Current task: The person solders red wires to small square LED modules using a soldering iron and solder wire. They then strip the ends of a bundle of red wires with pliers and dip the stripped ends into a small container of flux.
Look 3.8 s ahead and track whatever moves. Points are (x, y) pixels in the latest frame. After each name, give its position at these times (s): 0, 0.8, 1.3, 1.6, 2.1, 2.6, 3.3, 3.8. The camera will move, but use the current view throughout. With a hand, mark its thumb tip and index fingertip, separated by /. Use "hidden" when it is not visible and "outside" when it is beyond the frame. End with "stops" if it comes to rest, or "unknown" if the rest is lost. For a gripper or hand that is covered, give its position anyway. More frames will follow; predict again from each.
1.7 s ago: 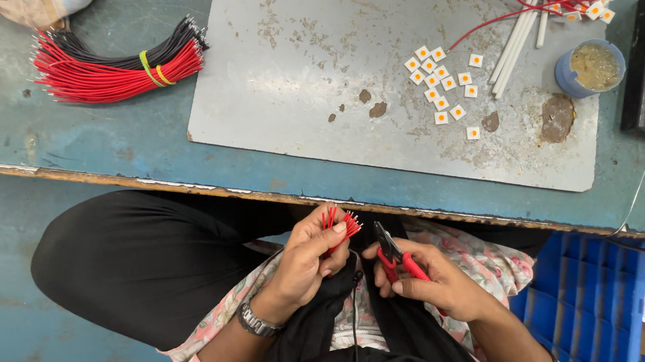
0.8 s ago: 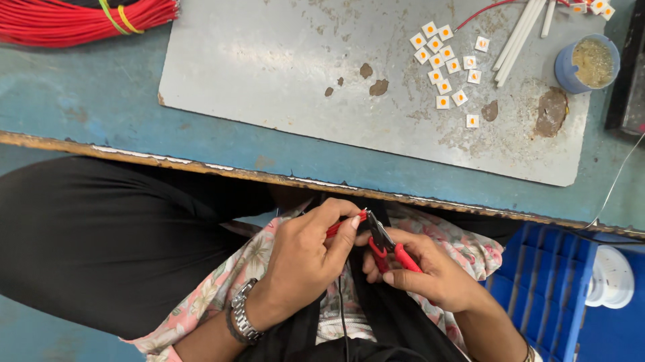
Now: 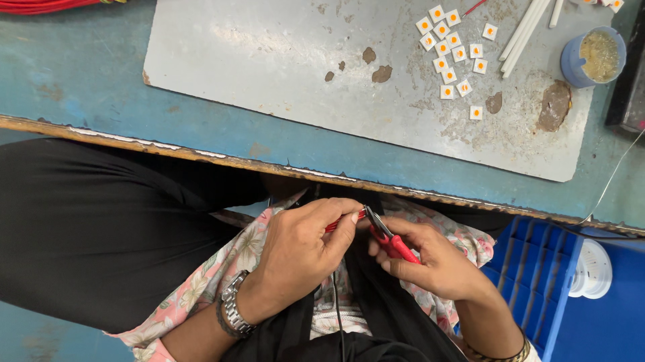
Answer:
small bunch of red wires: (344, 221) (343, 220) (343, 219) (342, 220) (329, 205) (331, 204) (319, 200) (318, 197)
red-handled cutters: (387, 235) (389, 233) (389, 231) (390, 233) (485, 199) (455, 205) (438, 212) (427, 215)
left hand: (353, 215)/(357, 205) (354, 215)/(358, 205) (354, 212)/(357, 202) (351, 216)/(356, 204) (327, 204)/(333, 200) (331, 204)/(333, 204) (326, 201)/(330, 201) (316, 200)/(325, 206)
right hand: (388, 267)/(363, 228) (388, 264)/(365, 232) (390, 261)/(366, 228) (391, 260)/(367, 232) (471, 252)/(435, 190) (448, 255)/(413, 198) (432, 259)/(396, 208) (420, 259)/(388, 208)

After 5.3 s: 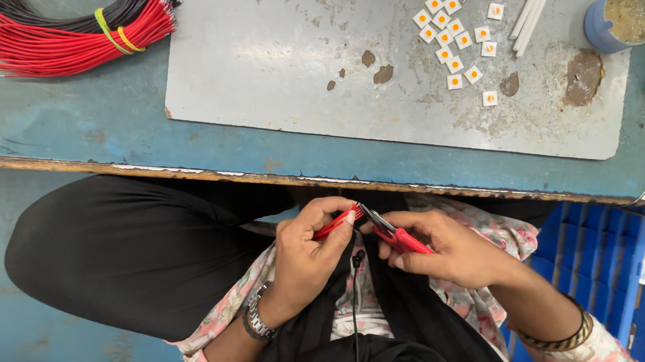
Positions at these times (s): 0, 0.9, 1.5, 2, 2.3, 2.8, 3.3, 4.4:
left hand: (348, 218)/(349, 203) (351, 223)/(355, 205) (352, 222)/(353, 204) (347, 217)/(350, 208) (346, 216)/(347, 210) (345, 214)/(355, 214) (348, 215)/(360, 216) (350, 219)/(360, 221)

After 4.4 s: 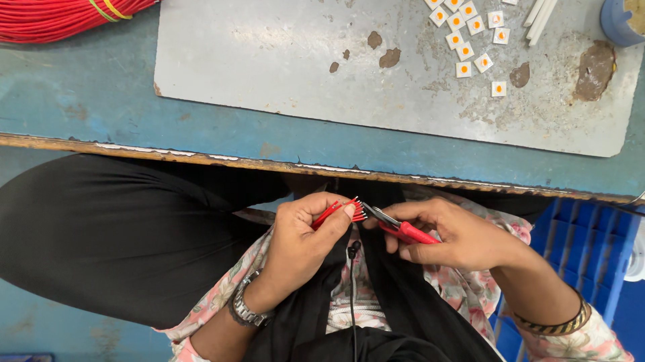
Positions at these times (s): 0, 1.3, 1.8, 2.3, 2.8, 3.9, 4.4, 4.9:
small bunch of red wires: (343, 211) (345, 209) (343, 205) (345, 210) (342, 202) (374, 187) (390, 178) (368, 174)
red-handled cutters: (400, 227) (404, 225) (401, 221) (419, 217) (318, 24) (218, 26) stops
left hand: (348, 209)/(358, 212) (351, 207)/(360, 208) (350, 204)/(358, 207) (351, 210)/(355, 208) (351, 203)/(347, 209) (384, 189)/(387, 183) (401, 184)/(406, 177) (379, 176)/(383, 163)
right hand: (408, 256)/(371, 228) (412, 251)/(379, 234) (415, 251)/(378, 227) (436, 252)/(395, 218) (353, 75)/outside unknown

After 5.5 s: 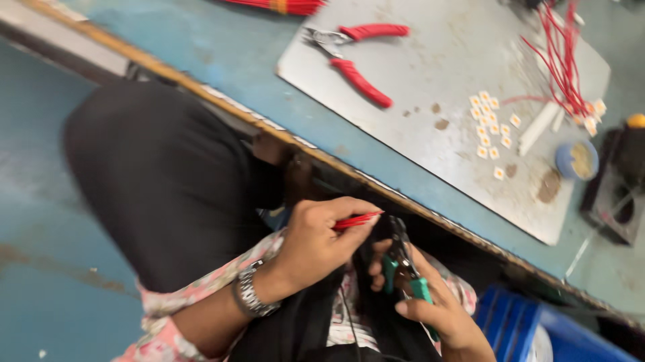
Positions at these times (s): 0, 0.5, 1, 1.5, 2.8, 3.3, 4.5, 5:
small bunch of red wires: (356, 220) (352, 227) (350, 228) (351, 229) (346, 260) (332, 248) (329, 230) (334, 222)
green-handled wire strippers: (405, 269) (392, 262) (387, 265) (388, 266) (380, 294) (422, 282) hidden (618, 46)
left hand: (372, 219)/(375, 207) (363, 230)/(367, 218) (364, 229)/(365, 226) (363, 229)/(362, 225) (360, 257)/(366, 248) (345, 246)/(347, 245) (334, 232)/(342, 229) (320, 220)/(340, 236)
right hand: (405, 311)/(380, 249) (392, 305)/(365, 245) (391, 308)/(363, 253) (386, 305)/(363, 260) (366, 323)/(363, 275) (407, 328)/(401, 272) (567, 218)/(569, 166) (560, 48)/(585, 41)

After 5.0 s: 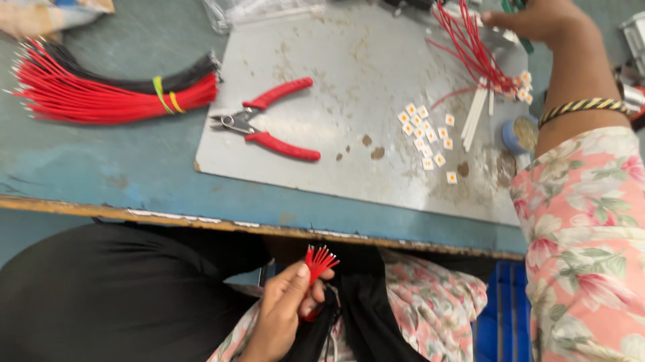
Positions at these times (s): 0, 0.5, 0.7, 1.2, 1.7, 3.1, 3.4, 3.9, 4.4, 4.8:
small bunch of red wires: (319, 264) (330, 255) (334, 254) (399, 247) (404, 259) (384, 258) (374, 258) (375, 259) (376, 261) (368, 269)
green-handled wire strippers: (518, 16) (505, 47) (505, 47) (505, 47) hidden hidden hidden hidden hidden hidden
left hand: (303, 268)/(329, 275) (328, 268)/(338, 278) (335, 266)/(343, 273) (403, 265)/(402, 259) (401, 272)/(400, 263) (372, 268)/(373, 269) (364, 268)/(364, 268) (368, 271)/(370, 269) (372, 276)/(374, 272) (373, 275)/(373, 278)

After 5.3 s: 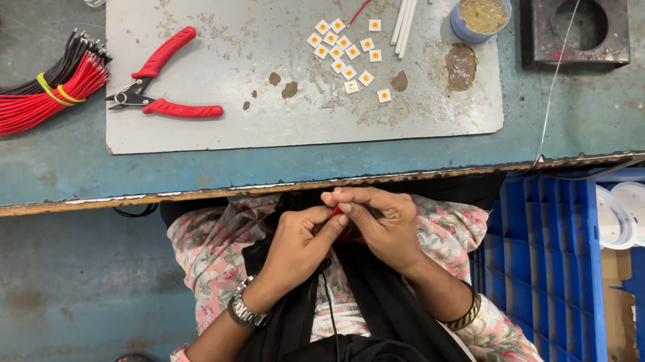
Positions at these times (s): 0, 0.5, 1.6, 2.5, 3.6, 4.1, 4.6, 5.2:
small bunch of red wires: (338, 211) (341, 211) (345, 208) (349, 211) (344, 205) (343, 203) (344, 205) (354, 207)
left hand: (344, 217)/(342, 227) (347, 217)/(355, 219) (343, 219)/(353, 215) (346, 222)/(356, 225) (341, 217)/(355, 206) (342, 215)/(355, 207) (344, 216)/(356, 214) (356, 220)/(359, 231)
right hand: (346, 201)/(337, 192) (347, 200)/(338, 193) (349, 209)/(337, 202) (354, 208)/(353, 207) (358, 202)/(354, 197) (355, 204)/(358, 179) (355, 205)/(358, 173) (361, 205)/(359, 178)

